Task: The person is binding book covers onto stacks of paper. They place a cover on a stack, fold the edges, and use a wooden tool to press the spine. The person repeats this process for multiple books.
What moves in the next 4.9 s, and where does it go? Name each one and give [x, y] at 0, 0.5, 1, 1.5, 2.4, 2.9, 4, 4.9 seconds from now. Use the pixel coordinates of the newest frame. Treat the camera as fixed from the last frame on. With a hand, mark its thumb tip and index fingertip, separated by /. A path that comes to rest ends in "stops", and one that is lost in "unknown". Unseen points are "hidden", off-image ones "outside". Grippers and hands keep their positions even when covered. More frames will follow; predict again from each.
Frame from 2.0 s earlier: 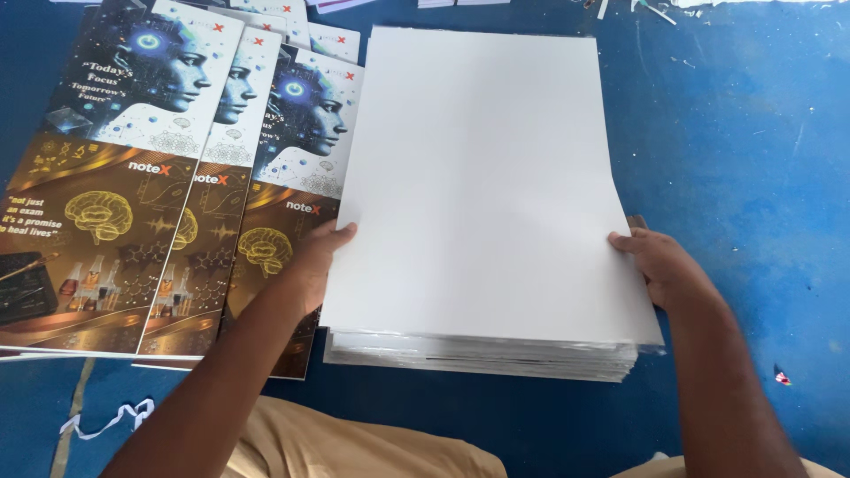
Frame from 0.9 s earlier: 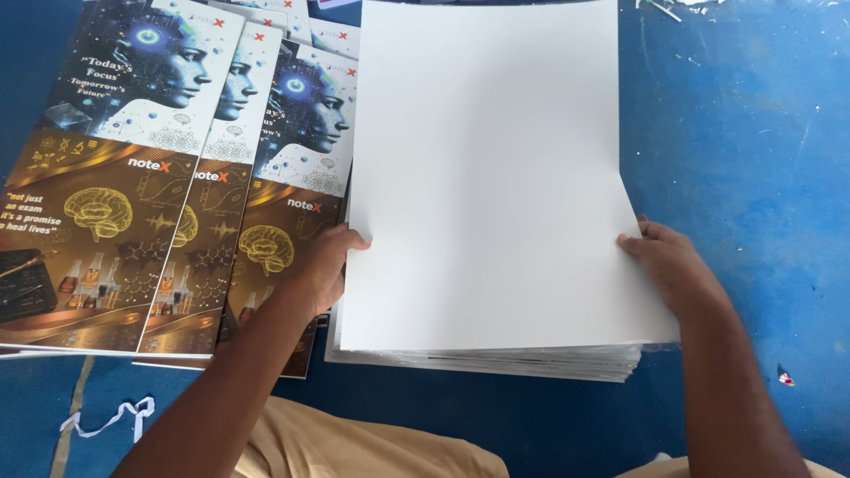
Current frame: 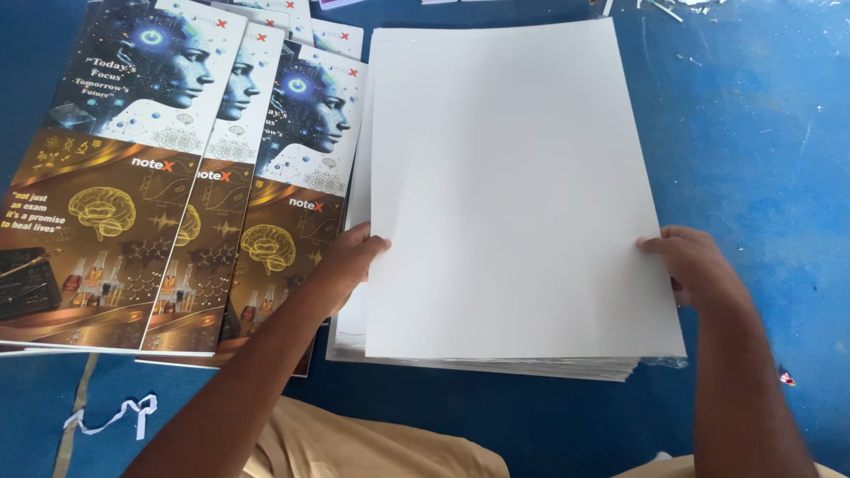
laminated book cover sheet: [509, 191] [521, 194] [506, 193] [515, 201] [511, 213] [524, 206] [500, 208] [518, 216]
left hand: [390, 244]/[396, 246] [400, 251]/[407, 236] [387, 252]/[394, 245] [397, 240]/[403, 243] [386, 240]/[390, 239] [399, 227]/[395, 239] [384, 222]/[384, 223] [405, 225]/[401, 234]
right hand: [641, 240]/[643, 246] [648, 241]/[659, 243] [632, 225]/[644, 226] [649, 221]/[651, 232] [638, 225]/[652, 215] [649, 228]/[664, 214] [631, 216]/[642, 208] [648, 225]/[661, 214]

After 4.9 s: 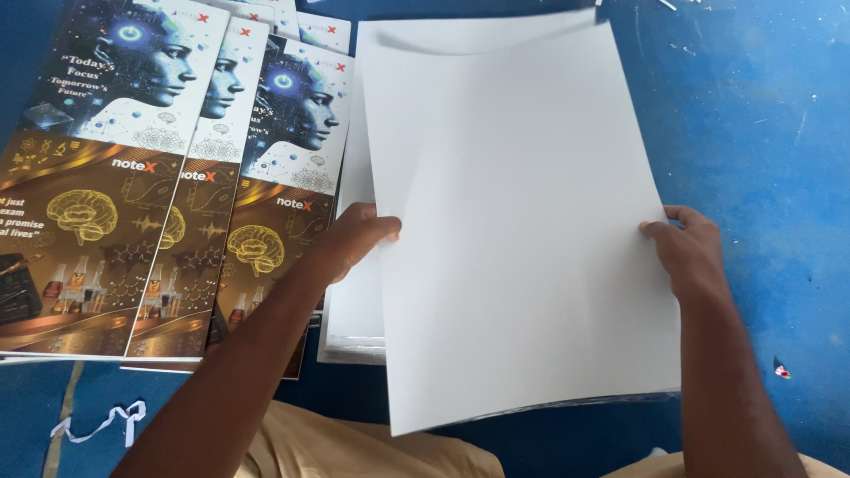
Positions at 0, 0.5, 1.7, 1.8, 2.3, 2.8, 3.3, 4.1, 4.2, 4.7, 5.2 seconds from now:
laminated book cover sheet: [514, 218] [526, 209] [541, 180] [545, 177] [555, 175] [572, 171] [578, 169] [571, 169] [567, 170] [541, 168] [543, 170]
left hand: [398, 228]/[394, 237] [399, 218]/[401, 227] [408, 189]/[395, 175] [408, 191]/[399, 172] [410, 192]/[400, 165] [423, 197]/[415, 165] [440, 207]/[425, 164] [427, 213]/[427, 169] [429, 213]/[425, 171] [429, 211]/[430, 183] [430, 210]/[431, 186]
right hand: [645, 226]/[658, 215] [661, 221]/[678, 208] [692, 204]/[707, 186] [693, 203]/[711, 185] [704, 203]/[720, 178] [724, 182]/[720, 165] [723, 174]/[725, 157] [690, 162]/[705, 135] [682, 159]/[691, 133] [639, 161]/[628, 136] [594, 170]/[624, 132]

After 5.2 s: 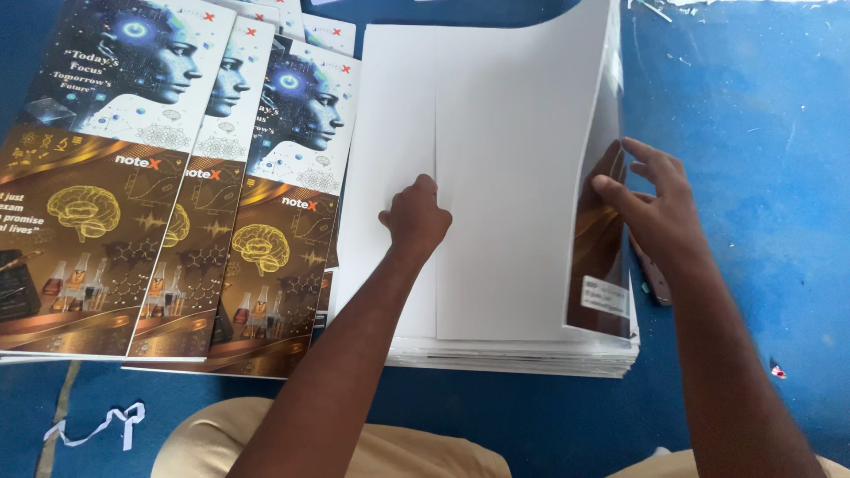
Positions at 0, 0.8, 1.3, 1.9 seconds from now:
laminated book cover sheet: [545, 179] [538, 181] [525, 178] [517, 174]
left hand: [431, 217]/[431, 194] [436, 215]/[433, 193] [436, 207]/[437, 197] [456, 184]/[437, 213]
right hand: [596, 180]/[625, 143] [526, 208]/[574, 146] [495, 213]/[544, 148] [482, 217]/[524, 158]

